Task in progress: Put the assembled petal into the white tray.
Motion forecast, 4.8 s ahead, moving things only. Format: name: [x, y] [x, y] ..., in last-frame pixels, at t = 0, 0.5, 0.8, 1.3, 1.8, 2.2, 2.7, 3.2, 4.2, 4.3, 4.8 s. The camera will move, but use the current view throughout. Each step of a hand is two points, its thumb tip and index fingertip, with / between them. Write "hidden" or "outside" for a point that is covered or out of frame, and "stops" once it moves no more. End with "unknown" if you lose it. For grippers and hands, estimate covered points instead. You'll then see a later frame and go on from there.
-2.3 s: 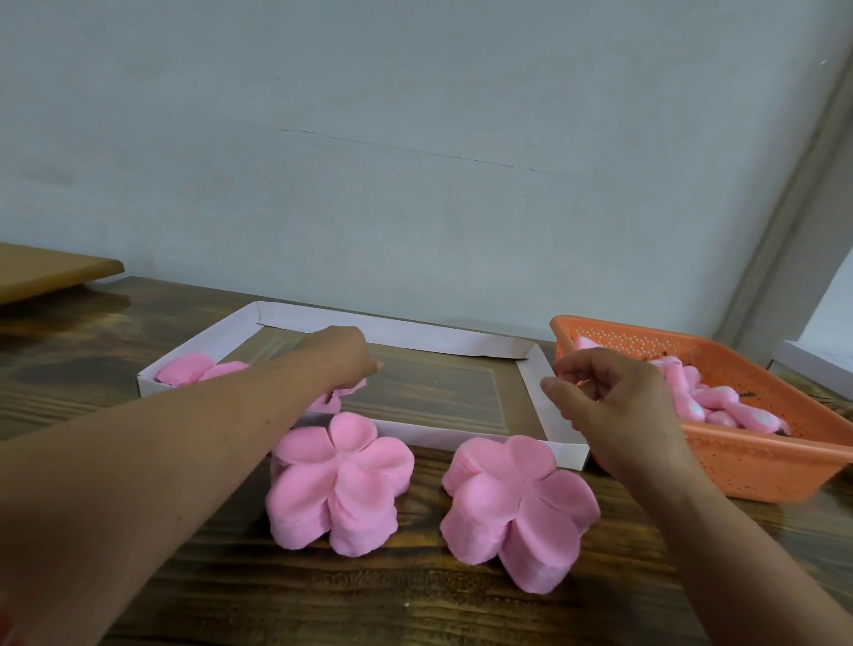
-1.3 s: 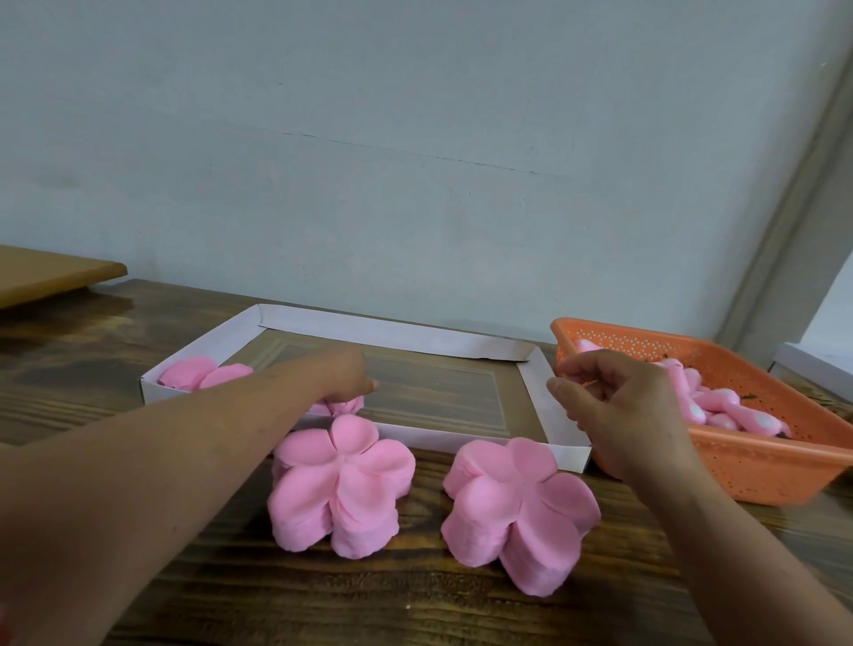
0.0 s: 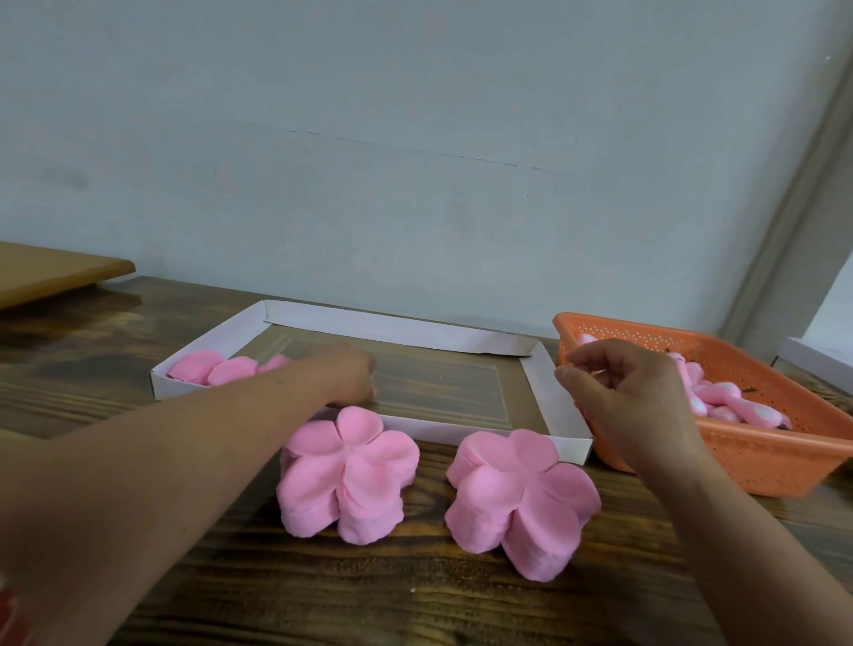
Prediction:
left hand: [373, 384]/[361, 379] [352, 313]/[322, 333] [333, 345]/[323, 359] [338, 363]/[326, 379] [338, 350]/[316, 367] [375, 369]/[358, 396] [377, 407]/[385, 401] [364, 422]/[372, 414] [349, 409]/[361, 411] [350, 408]/[363, 409] [365, 392]/[362, 399]

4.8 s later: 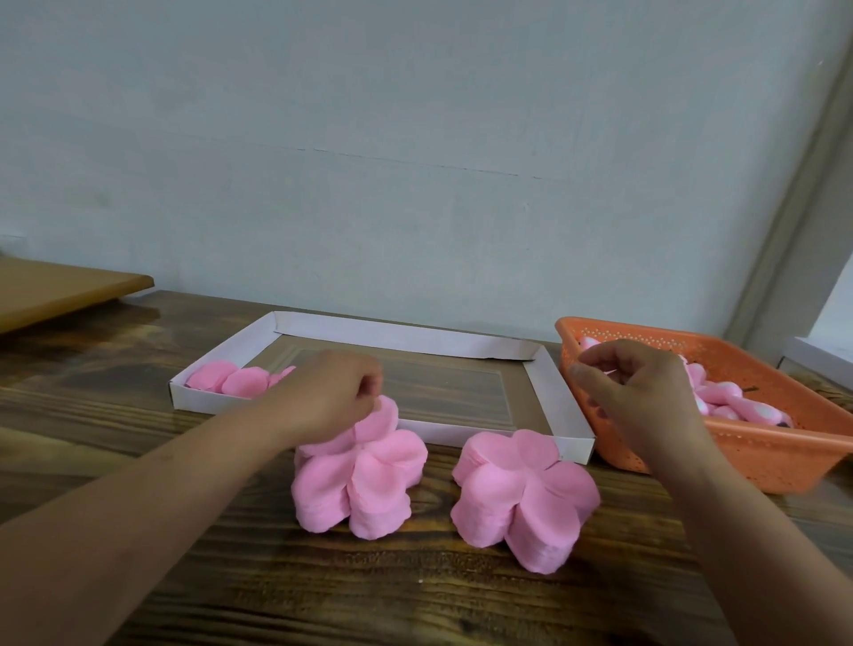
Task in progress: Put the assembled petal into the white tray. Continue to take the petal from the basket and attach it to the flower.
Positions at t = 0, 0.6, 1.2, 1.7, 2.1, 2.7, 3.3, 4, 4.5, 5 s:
pink five-lobed petal sheet: [360, 444] [476, 423] [549, 356] [493, 378] [474, 372] [480, 373] [486, 382] [493, 390] [493, 402] [494, 404]
pink bud core with stem: hidden hidden hidden hidden hidden hidden hidden hidden [528, 363] [522, 380]
left hand: [373, 395]/[370, 402] [487, 371]/[479, 376] [478, 324]/[509, 382] [486, 364]/[526, 374] [464, 368]/[498, 354] [475, 361]/[510, 357] [478, 370]/[501, 362] [483, 374]/[501, 373] [486, 380]/[504, 379] [478, 382]/[505, 380]
right hand: [573, 363]/[575, 362] [476, 418]/[459, 396] [560, 334]/[544, 332] [521, 362]/[523, 391] [684, 389]/[697, 384] [696, 396]/[699, 385] [667, 396]/[663, 383] [695, 399]/[685, 396] [540, 351]/[539, 353] [532, 372]/[528, 378]

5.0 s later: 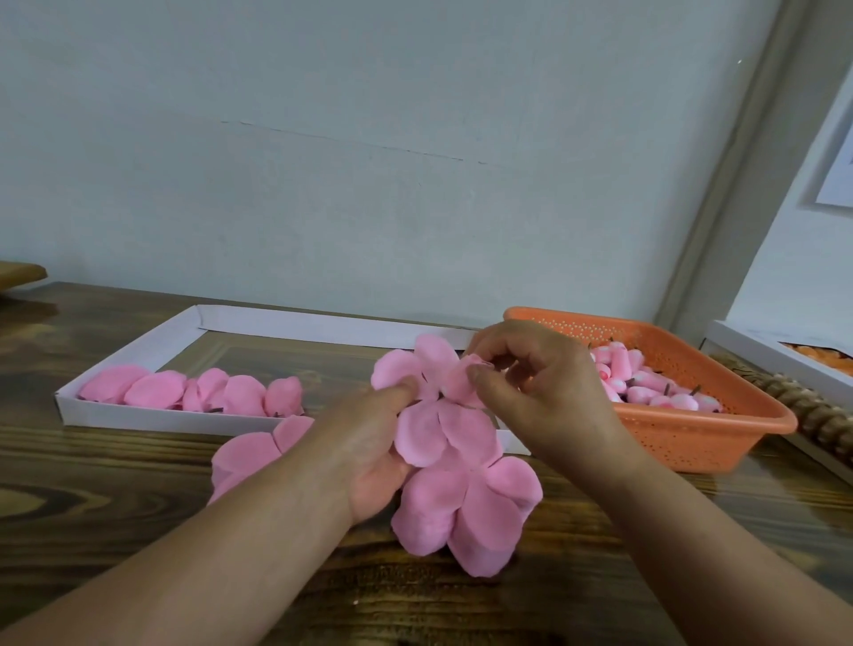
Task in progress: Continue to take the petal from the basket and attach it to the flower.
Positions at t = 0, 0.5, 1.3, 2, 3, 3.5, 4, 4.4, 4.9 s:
pink five-lobed petal sheet: [437, 401] [442, 402] [450, 419] [442, 422] [428, 424] [460, 432] [462, 435] stops
pink bud core with stem: [462, 378] [455, 374] [464, 386] [461, 387] [445, 420] [456, 414] [459, 410] [464, 411] [467, 411]
left hand: [418, 380]/[446, 377] [431, 378]/[463, 379] [467, 410]/[467, 399] [460, 392]/[462, 402] [420, 403]/[421, 402] [440, 369]/[482, 413] [435, 373]/[471, 408] [457, 422]/[474, 419] [462, 428]/[486, 427]
right hand: [473, 369]/[468, 375] [463, 382]/[463, 387] [462, 398]/[467, 382] [457, 400]/[477, 392] [445, 421]/[436, 411] [454, 410]/[462, 404] [460, 407]/[463, 402] [466, 406]/[477, 406] [474, 417]/[471, 406]

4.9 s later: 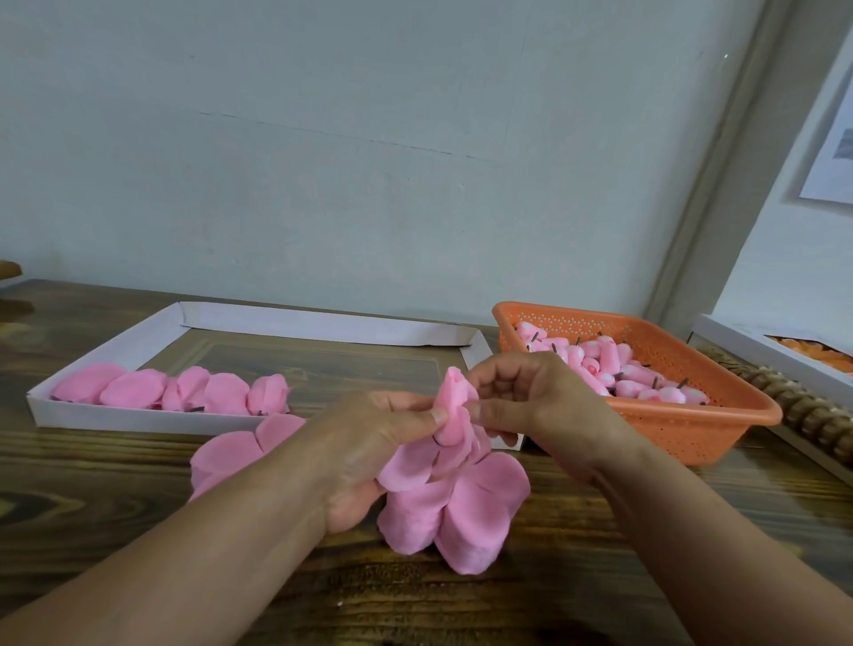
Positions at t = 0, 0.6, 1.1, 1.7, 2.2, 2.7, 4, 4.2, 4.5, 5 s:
pink five-lobed petal sheet: [445, 434] [447, 443] [448, 437] [435, 427] [433, 446] [451, 446] [467, 427] [470, 418] [463, 416] [471, 405]
pink bud core with stem: [453, 406] [451, 418] [453, 409] [440, 406] [428, 434] [444, 421] [465, 402] [466, 402] [460, 406] [468, 388]
left hand: [449, 423]/[473, 422] [451, 424]/[460, 420] [450, 416]/[457, 416] [408, 397]/[427, 411] [417, 383]/[442, 421] [412, 338]/[473, 409] [467, 448]/[494, 394] [477, 459]/[481, 375] [469, 460]/[481, 366] [472, 443]/[484, 402]
right hand: [461, 412]/[457, 401] [453, 390]/[448, 404] [450, 395]/[448, 405] [446, 386]/[450, 406] [423, 419]/[426, 435] [436, 406]/[441, 416] [469, 376]/[472, 387] [469, 375]/[471, 387] [464, 377]/[466, 390] [466, 357]/[475, 385]

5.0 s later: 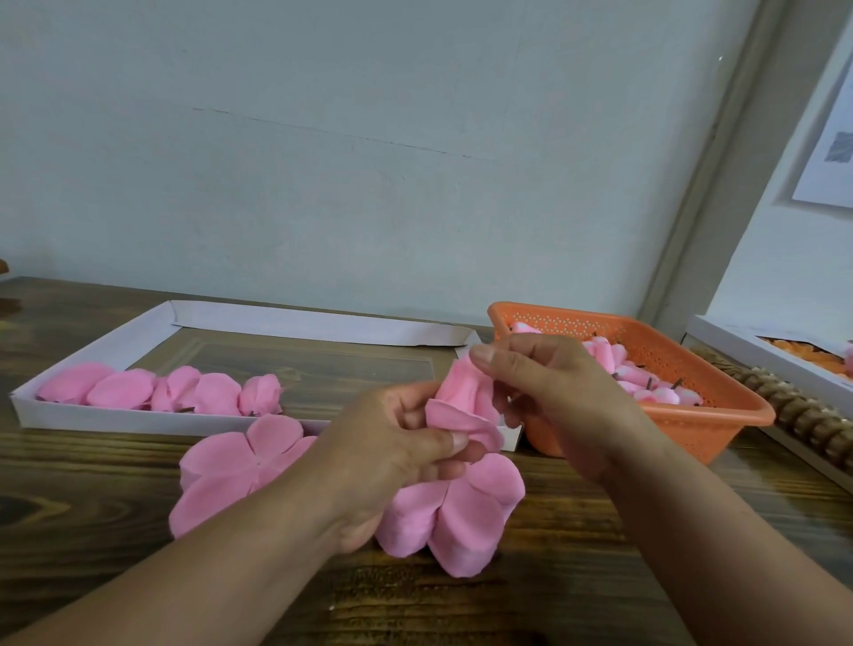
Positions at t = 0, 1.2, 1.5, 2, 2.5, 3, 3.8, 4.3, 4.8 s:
pink five-lobed petal sheet: [465, 406] [455, 386] [462, 398] [460, 394] [466, 388] [464, 406] [473, 412] [470, 408] [465, 419]
pink bud core with stem: [462, 389] [453, 372] [464, 384] hidden hidden hidden hidden hidden hidden
left hand: [467, 444]/[479, 403] [464, 425]/[473, 394] [478, 444]/[496, 420] [472, 426]/[463, 383] [456, 400]/[469, 386] [452, 400]/[457, 408] [463, 417]/[468, 399] [468, 421]/[486, 411] [464, 427]/[484, 430]
right hand: [461, 357]/[469, 386] [480, 387]/[463, 360] [472, 416]/[452, 378] [466, 398]/[459, 384] [466, 393]/[462, 382] [469, 412]/[458, 400] [464, 412]/[463, 401] [462, 402]/[456, 393] [456, 405]/[454, 408]

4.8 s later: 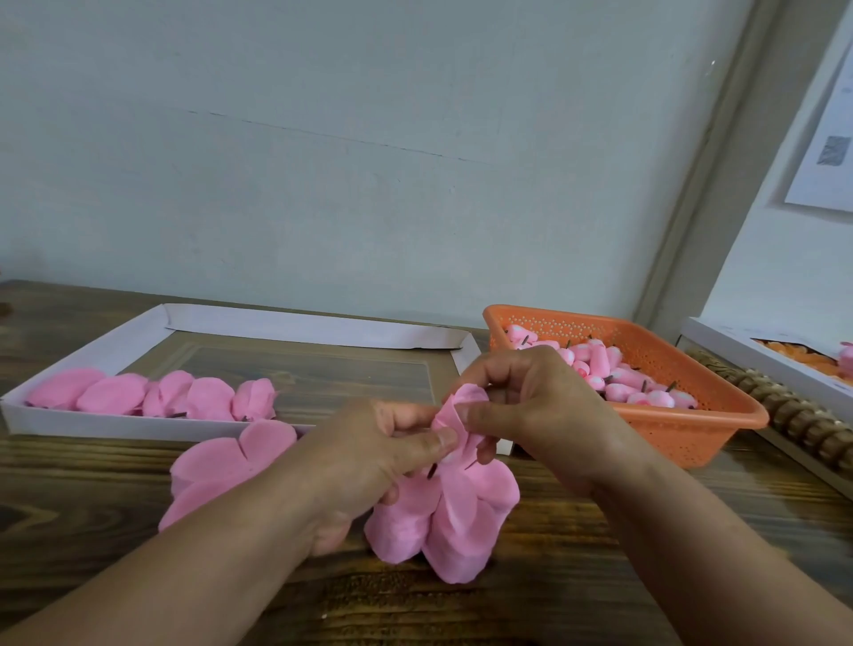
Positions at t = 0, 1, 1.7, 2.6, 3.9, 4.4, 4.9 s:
pink five-lobed petal sheet: [458, 424] [426, 365] [442, 380] [458, 390] [459, 384] [457, 381] [455, 375]
left hand: [458, 431]/[478, 434] [432, 378]/[452, 381] [442, 398]/[457, 394] [457, 408]/[483, 405] [456, 396]/[490, 406] [456, 397]/[490, 401] [449, 396]/[481, 389]
right hand: [450, 410]/[448, 412] [442, 424]/[440, 398] [449, 418]/[440, 379] [454, 388]/[470, 402] [473, 378]/[472, 400] [464, 365]/[485, 383] [467, 385]/[463, 349]

